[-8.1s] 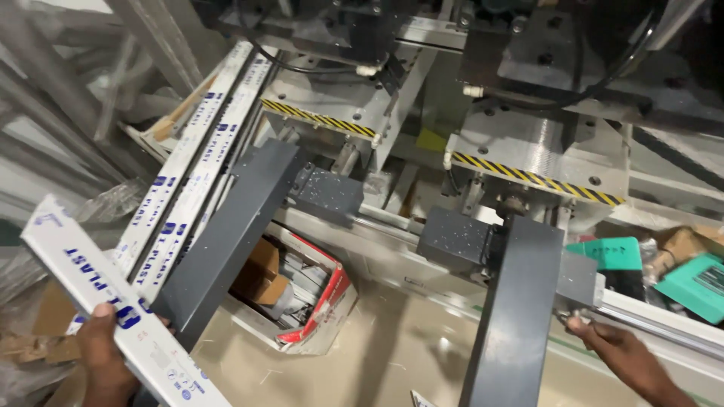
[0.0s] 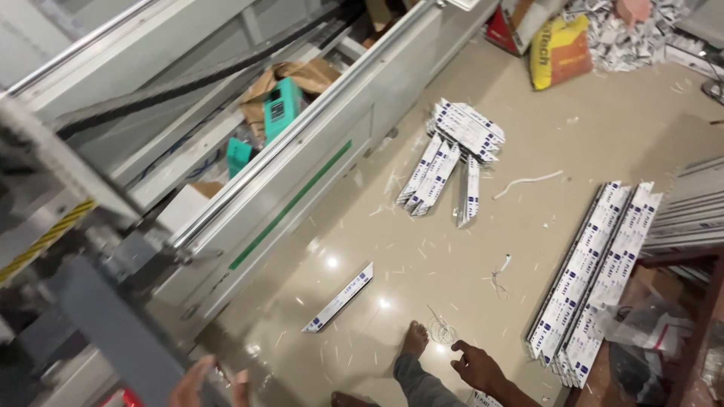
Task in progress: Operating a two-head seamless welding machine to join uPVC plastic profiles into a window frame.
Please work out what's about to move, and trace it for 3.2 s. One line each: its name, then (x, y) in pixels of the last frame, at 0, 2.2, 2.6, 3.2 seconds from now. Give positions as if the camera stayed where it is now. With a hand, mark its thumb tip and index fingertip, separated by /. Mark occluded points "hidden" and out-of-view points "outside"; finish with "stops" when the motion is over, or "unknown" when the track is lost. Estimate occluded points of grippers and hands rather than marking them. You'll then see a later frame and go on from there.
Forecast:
bunch of short mitred white profiles: (480, 122) (460, 106) (470, 123) (500, 104)
right hand: (453, 363)/(454, 351) (460, 142)/(461, 142) (464, 160)/(462, 159) (491, 172)/(485, 180)

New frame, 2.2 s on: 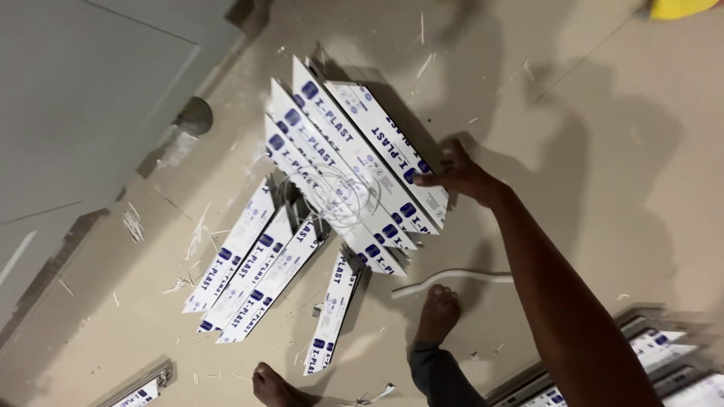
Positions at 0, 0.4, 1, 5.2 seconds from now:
bunch of short mitred white profiles: (390, 147) (450, 160) (578, 201) hidden
right hand: (418, 183)/(440, 142) (433, 205)/(444, 166) (493, 263)/(482, 244) outside

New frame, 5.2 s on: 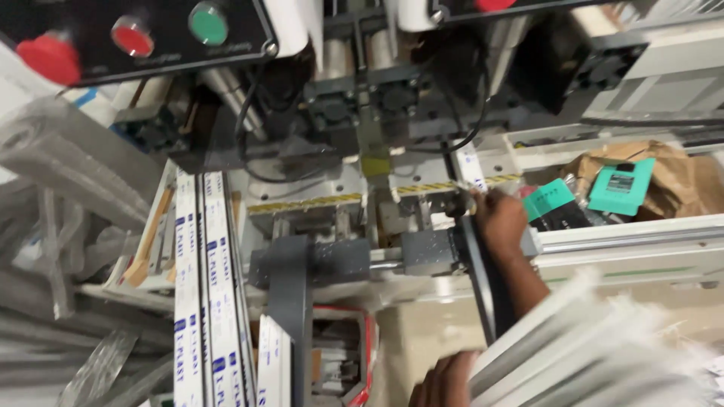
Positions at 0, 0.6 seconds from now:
bunch of short mitred white profiles: (577, 356) (654, 91)
left hand: (488, 365)/(483, 330) (602, 180)/(615, 26)
right hand: (474, 190)/(488, 202) (489, 189)/(504, 173)

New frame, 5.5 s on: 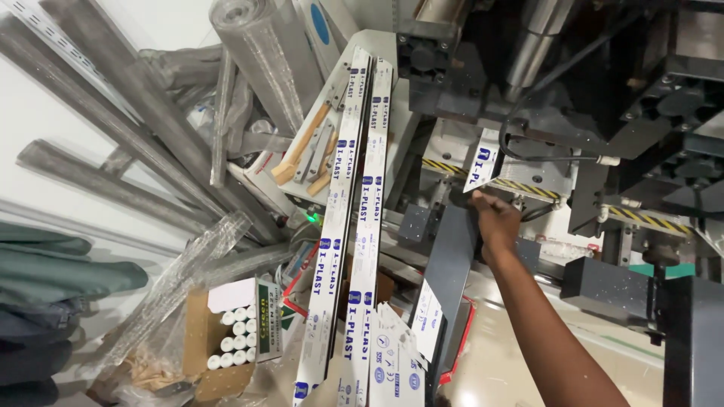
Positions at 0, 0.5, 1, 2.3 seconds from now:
short white I-PLAST profile piece: (483, 162) (490, 165) (496, 166) (499, 172)

